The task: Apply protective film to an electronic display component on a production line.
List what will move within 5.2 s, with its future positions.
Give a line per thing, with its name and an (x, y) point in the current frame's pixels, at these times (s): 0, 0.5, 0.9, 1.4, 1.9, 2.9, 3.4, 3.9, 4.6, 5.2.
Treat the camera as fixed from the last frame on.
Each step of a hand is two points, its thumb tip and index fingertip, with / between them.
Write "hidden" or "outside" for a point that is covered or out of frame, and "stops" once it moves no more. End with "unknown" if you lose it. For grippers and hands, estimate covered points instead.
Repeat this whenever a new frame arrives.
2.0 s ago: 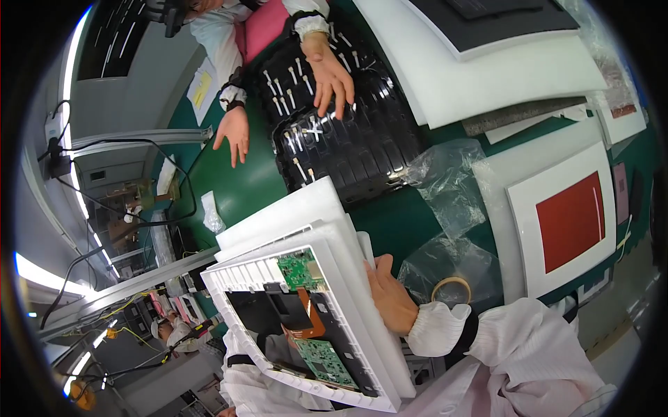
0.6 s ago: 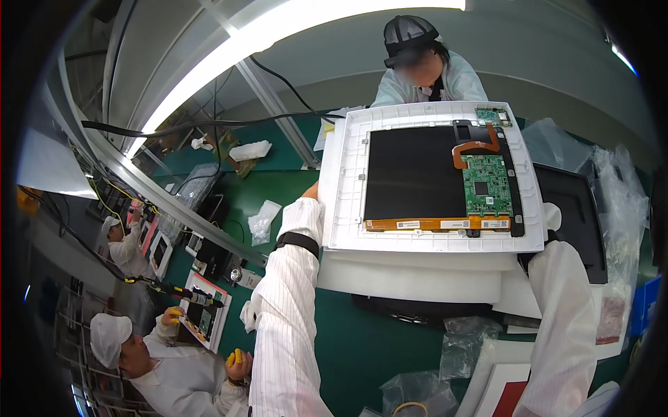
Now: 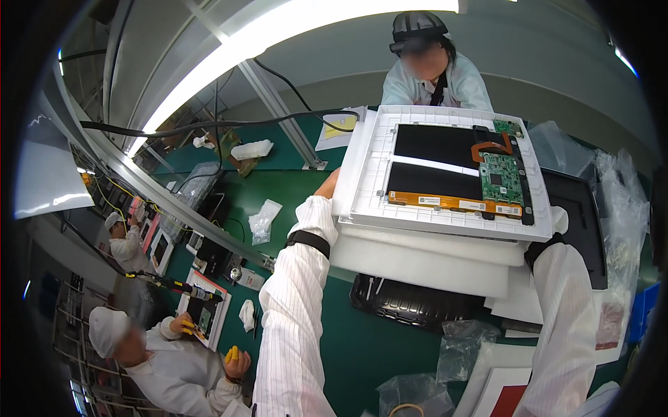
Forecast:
stack of white display assemblies with foam sheets: (438, 188) (438, 177) (361, 126) stops
left hand: (332, 218)/(331, 207) (331, 169)/(341, 176) (283, 230)/(286, 225) (343, 403)/(337, 388) outside outside outside outside outside outside
right hand: (514, 219)/(520, 207) (531, 186)/(521, 186) (568, 219)/(554, 212) (545, 382)/(541, 376) (534, 415)/(532, 414) outside outside outside outside outside

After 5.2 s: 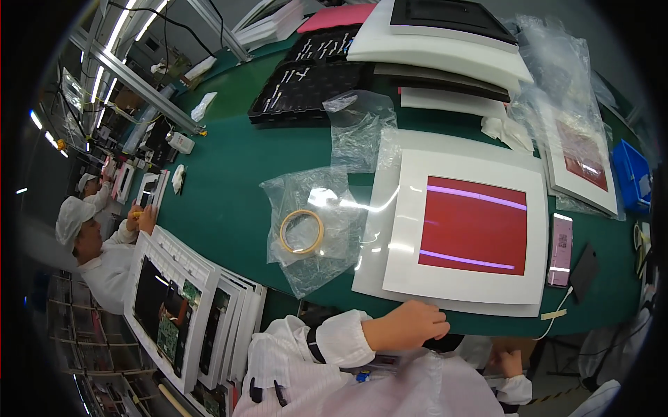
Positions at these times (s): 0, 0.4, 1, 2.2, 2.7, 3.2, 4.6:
clear protective film sheet: (378, 224) (378, 224) (378, 224) (378, 224) (384, 228) (379, 237) (415, 288)
left hand: (430, 334)/(435, 336) (430, 347)/(431, 349) (419, 350)/(419, 354) (425, 340)/(427, 340) (418, 323)/(421, 319) (367, 308)/(370, 300) (420, 347)/(440, 324)
right hand: (498, 349)/(496, 350) (503, 329)/(507, 340) (523, 324)/(510, 340) (385, 332)/(405, 308) (372, 322)/(386, 280) (382, 313)/(387, 278) (435, 355)/(432, 347)

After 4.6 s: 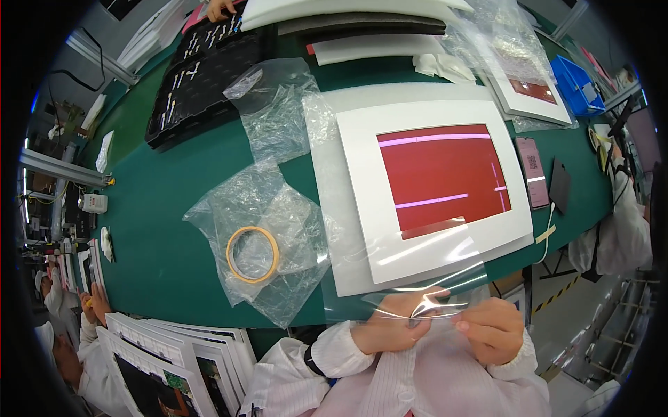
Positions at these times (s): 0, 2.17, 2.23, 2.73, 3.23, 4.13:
clear protective film sheet: (407, 273) (483, 250) (478, 252) (446, 250) (454, 250) (471, 256)
left hand: (433, 323)/(443, 291) (439, 314)/(442, 287) (441, 317)/(444, 293) (441, 322)/(441, 307) (440, 313)/(437, 312) unknown
right hand: (460, 330)/(456, 328) (506, 292)/(511, 285) (505, 293)/(509, 288) (455, 304)/(459, 296) (478, 294)/(486, 281) (512, 281)/(520, 264)

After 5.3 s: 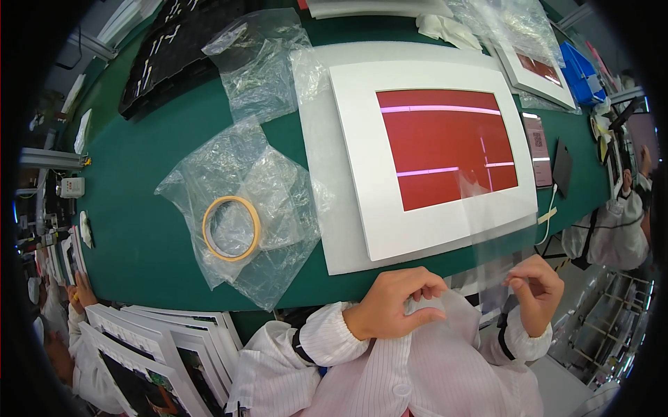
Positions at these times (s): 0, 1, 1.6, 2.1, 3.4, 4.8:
clear protective film sheet: (488, 238) (438, 246) (413, 254) (423, 254) (476, 276) hidden
left hand: (446, 316)/(439, 294) (435, 300)/(435, 286) (429, 295)/(430, 290) (432, 295)/(434, 287) (436, 302)/(433, 299) (450, 285)/(452, 272)
right hand: (509, 281)/(513, 274) (455, 299)/(449, 292) (460, 295)/(455, 288) (445, 312)/(444, 293) (504, 263)/(507, 252) (464, 289)/(459, 287)

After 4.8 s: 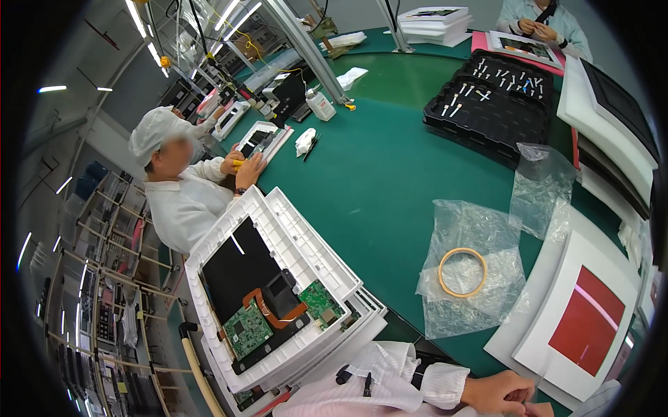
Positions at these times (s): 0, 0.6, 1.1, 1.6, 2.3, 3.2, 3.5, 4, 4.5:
clear protective film sheet: hidden (540, 384) (546, 385) (536, 390) outside hidden hidden hidden hidden
left hand: (521, 412)/(528, 406) outside/(512, 408) outside/(517, 407) outside/(508, 412) outside/(506, 415) outside/(513, 414) stops
right hand: outside/(526, 415) outside/(520, 409) outside/(529, 407) (527, 416)/(534, 405) outside/(570, 409) unknown

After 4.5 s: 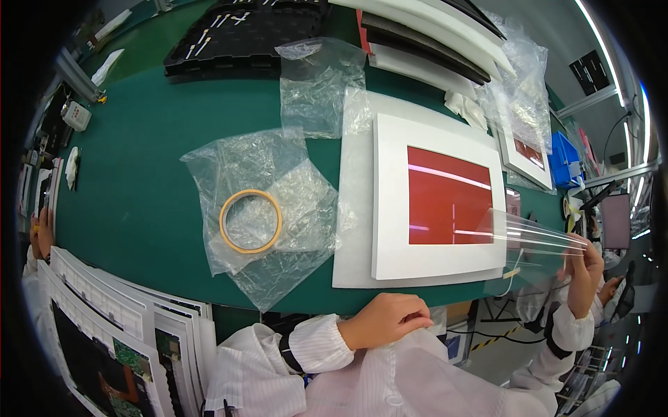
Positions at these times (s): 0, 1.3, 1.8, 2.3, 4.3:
clear protective film sheet: (527, 248) (462, 196) (461, 206) stops
right hand: (574, 244)/(568, 234) (495, 199)/(489, 197) (507, 215)/(511, 199) (496, 272)/(507, 261) (489, 268)/(491, 257)

